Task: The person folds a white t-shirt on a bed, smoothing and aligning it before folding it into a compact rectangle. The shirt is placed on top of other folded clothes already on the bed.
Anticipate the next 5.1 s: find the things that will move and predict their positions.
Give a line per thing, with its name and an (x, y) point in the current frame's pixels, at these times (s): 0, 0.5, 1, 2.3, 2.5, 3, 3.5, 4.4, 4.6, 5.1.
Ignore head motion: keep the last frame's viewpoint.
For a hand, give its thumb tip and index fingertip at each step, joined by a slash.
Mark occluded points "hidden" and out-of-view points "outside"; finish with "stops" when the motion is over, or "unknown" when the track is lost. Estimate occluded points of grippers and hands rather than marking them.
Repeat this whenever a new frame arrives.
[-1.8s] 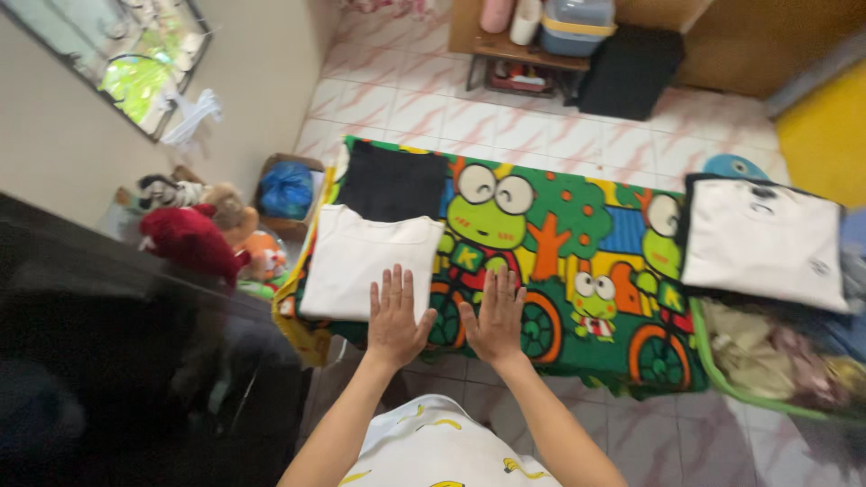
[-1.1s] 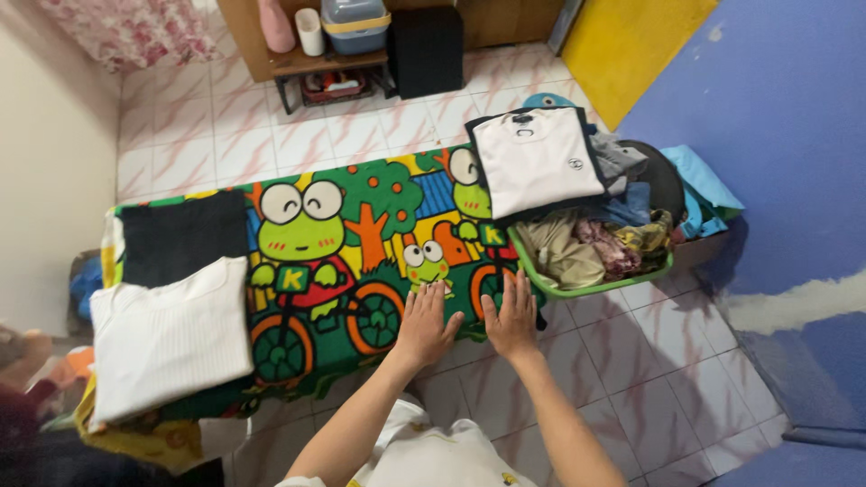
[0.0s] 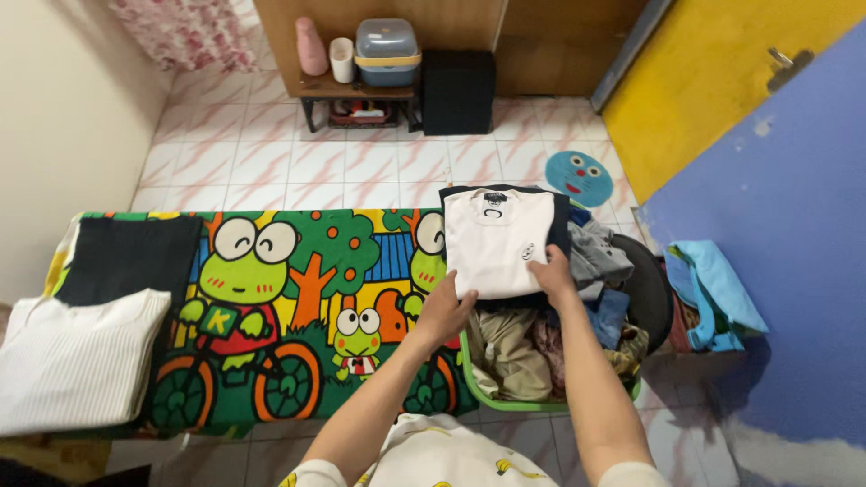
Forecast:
white Chanel long-sleeve shirt: (498, 243) (398, 307) (370, 295) (356, 312) (356, 310) (355, 309) (353, 313) (360, 312) stops
left hand: (475, 291)/(453, 269) (370, 294)/(379, 288) (400, 334)/(414, 290) (360, 370)/(353, 328) (360, 369)/(352, 328) (358, 368)/(351, 326) (354, 370)/(350, 329) (361, 353)/(359, 330) stops
right hand: (527, 261)/(532, 253) (403, 367)/(405, 333) (456, 262)/(399, 264) (448, 318)/(458, 309) (433, 306)/(435, 316) (448, 290)/(447, 293) (433, 274)/(440, 279) (419, 303)/(432, 296) (440, 293)/(439, 293) (443, 304)/(442, 304)

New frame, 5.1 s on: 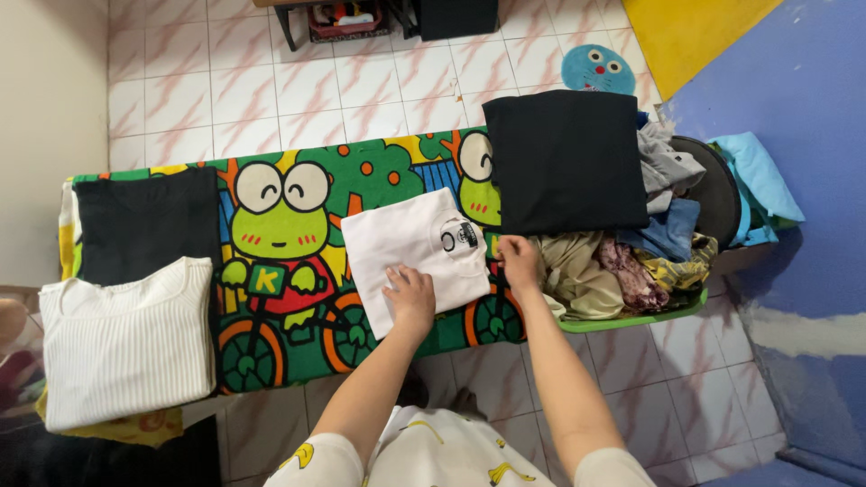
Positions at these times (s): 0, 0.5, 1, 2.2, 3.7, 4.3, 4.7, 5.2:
white Chanel long-sleeve shirt: (414, 257) (414, 260) (411, 262) (412, 263) (407, 264) (405, 264) (392, 259) (361, 277)
left hand: (422, 292)/(415, 275) (421, 301)/(414, 278) (464, 274)/(463, 247) (467, 284)/(467, 252) (453, 283)/(442, 278) (429, 307)/(422, 299) (337, 298)/(337, 295) (354, 325)/(349, 338)
right hand: (502, 241)/(499, 241) (484, 226)/(485, 228) (476, 248)/(473, 248) (485, 248)/(483, 246) (561, 347)/(565, 330) (452, 202)/(451, 209) (370, 153)/(361, 138) (405, 210)/(409, 197)

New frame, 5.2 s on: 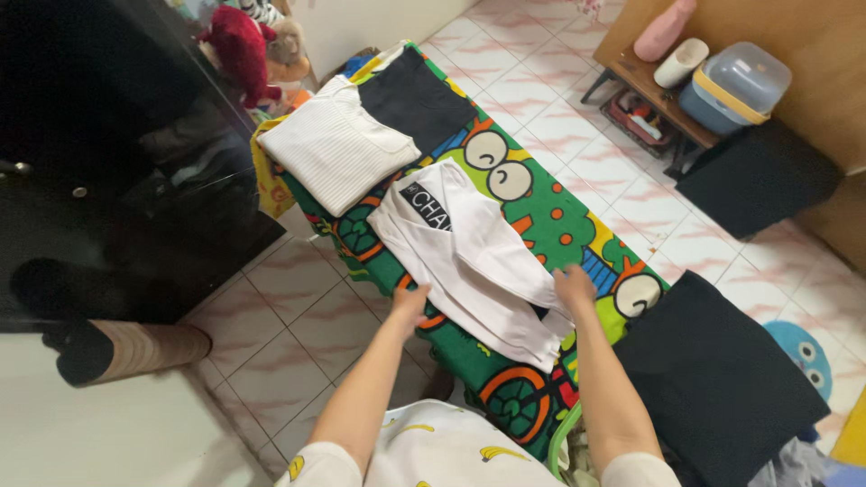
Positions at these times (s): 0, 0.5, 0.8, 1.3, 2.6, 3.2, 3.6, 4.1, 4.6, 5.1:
white Chanel long-sleeve shirt: (467, 264) (463, 256) (486, 272) (481, 268) (526, 234) (507, 252) (503, 251) (498, 253) (504, 262) (491, 270)
left hand: (429, 283)/(413, 287) (463, 303)/(452, 301) (478, 317)/(474, 312) (464, 312)/(466, 318) (440, 161)/(451, 157) (398, 223)/(396, 221) (417, 245)/(427, 236) (424, 271)/(424, 284) (386, 300)/(383, 299) (359, 287)/(357, 289)
right hand: (547, 261)/(559, 257) (536, 296)/(549, 290) (575, 299)/(590, 293) (523, 354)/(560, 351) (604, 345)/(614, 328) (551, 358)/(564, 362) (519, 346)/(530, 339) (447, 402)/(452, 389) (429, 463)/(438, 449) (539, 385)/(562, 395)

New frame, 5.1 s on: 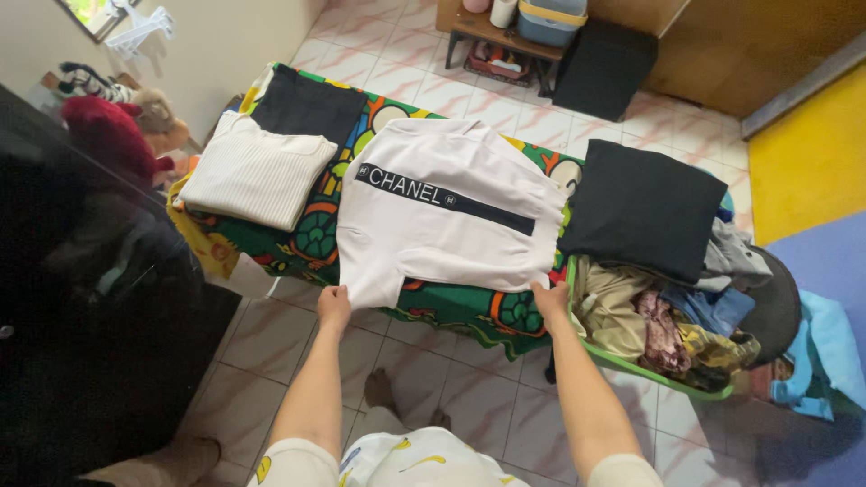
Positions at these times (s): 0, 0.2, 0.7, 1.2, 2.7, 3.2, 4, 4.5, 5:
left hand: (344, 283)/(342, 288) (343, 281)/(342, 286) (336, 290)/(322, 294) (381, 249)/(365, 244) (434, 264)/(435, 246) (441, 218)/(433, 212) (432, 166)/(420, 157) (402, 128)/(385, 120) (450, 153)/(442, 142)
right hand: (530, 276)/(550, 275) (533, 269)/(537, 276) (540, 286)/(556, 279) (528, 243)/(535, 244) (517, 274)/(525, 263) (515, 175)/(518, 173) (499, 117)/(508, 102) (514, 161)/(521, 159) (555, 196)/(556, 196)

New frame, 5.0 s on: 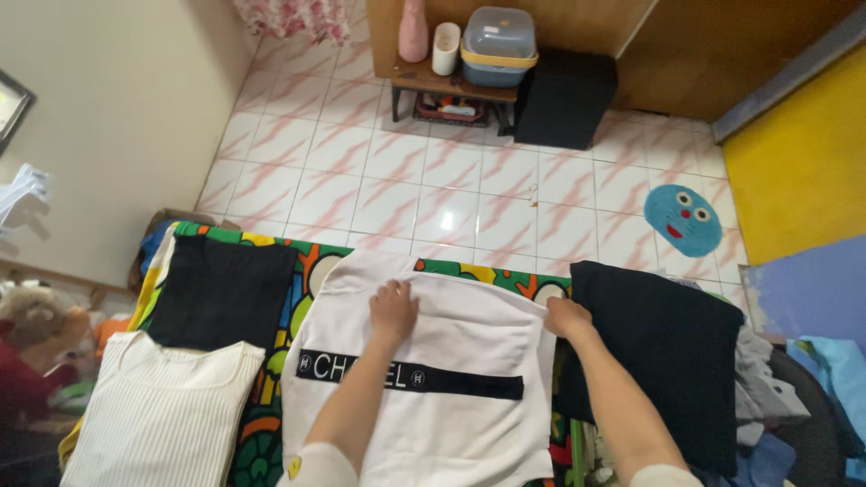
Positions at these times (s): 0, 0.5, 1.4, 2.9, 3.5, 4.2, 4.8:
white Chanel long-sleeve shirt: (422, 376) (422, 373) (425, 387) (416, 385) (413, 374) (406, 364) (420, 377)
left hand: (416, 299)/(404, 285) (456, 366)/(442, 328) outside/(393, 472) (314, 481)/(296, 477) (305, 424)/(300, 427) (299, 429)/(290, 433) (318, 485)/(296, 476)
right hand: (552, 319)/(552, 314) (492, 360)/(508, 327) (535, 469)/(560, 446) (449, 452)/(460, 440) (345, 304)/(346, 300) (334, 270)/(332, 249) (394, 290)/(402, 264)

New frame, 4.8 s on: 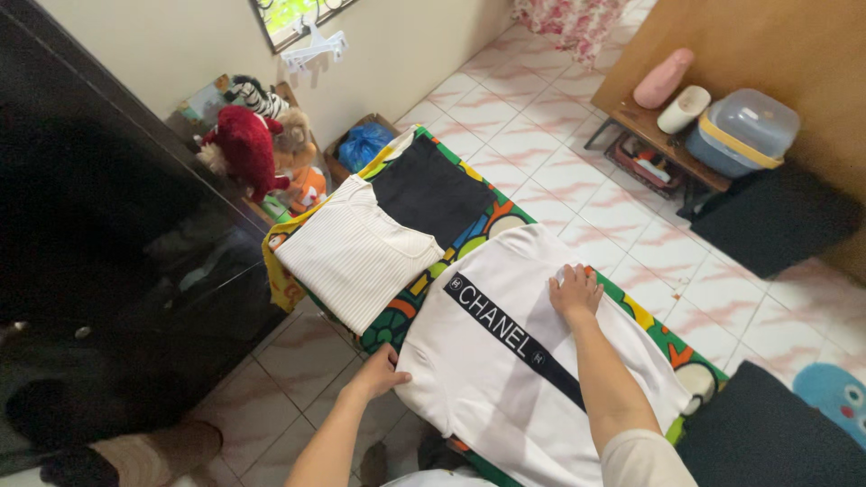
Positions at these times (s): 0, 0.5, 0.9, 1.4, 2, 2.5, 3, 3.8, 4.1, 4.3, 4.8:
white Chanel long-sleeve shirt: (534, 358) (526, 366) (525, 371) (530, 377) (544, 343) (549, 329) (541, 344) (521, 366) (528, 369) (528, 377) (519, 391)
left hand: (410, 380)/(395, 363) (399, 390)/(385, 372) (396, 390)/(383, 372) (417, 365)/(406, 348) (515, 282)/(510, 261) (527, 284)/(535, 234) (523, 288)/(529, 221) (527, 351)/(527, 303) (477, 401)/(477, 358) (444, 402)/(441, 359) (450, 457)/(449, 411)
right hand: (550, 279)/(566, 263) (461, 379)/(482, 349) (414, 447)/(425, 407) (495, 421)/(525, 406) (586, 260)/(594, 269) (584, 245)/(591, 249) (543, 273)/(561, 257) (586, 375)/(621, 366) (546, 443)/(577, 425) outside/(606, 477) outside

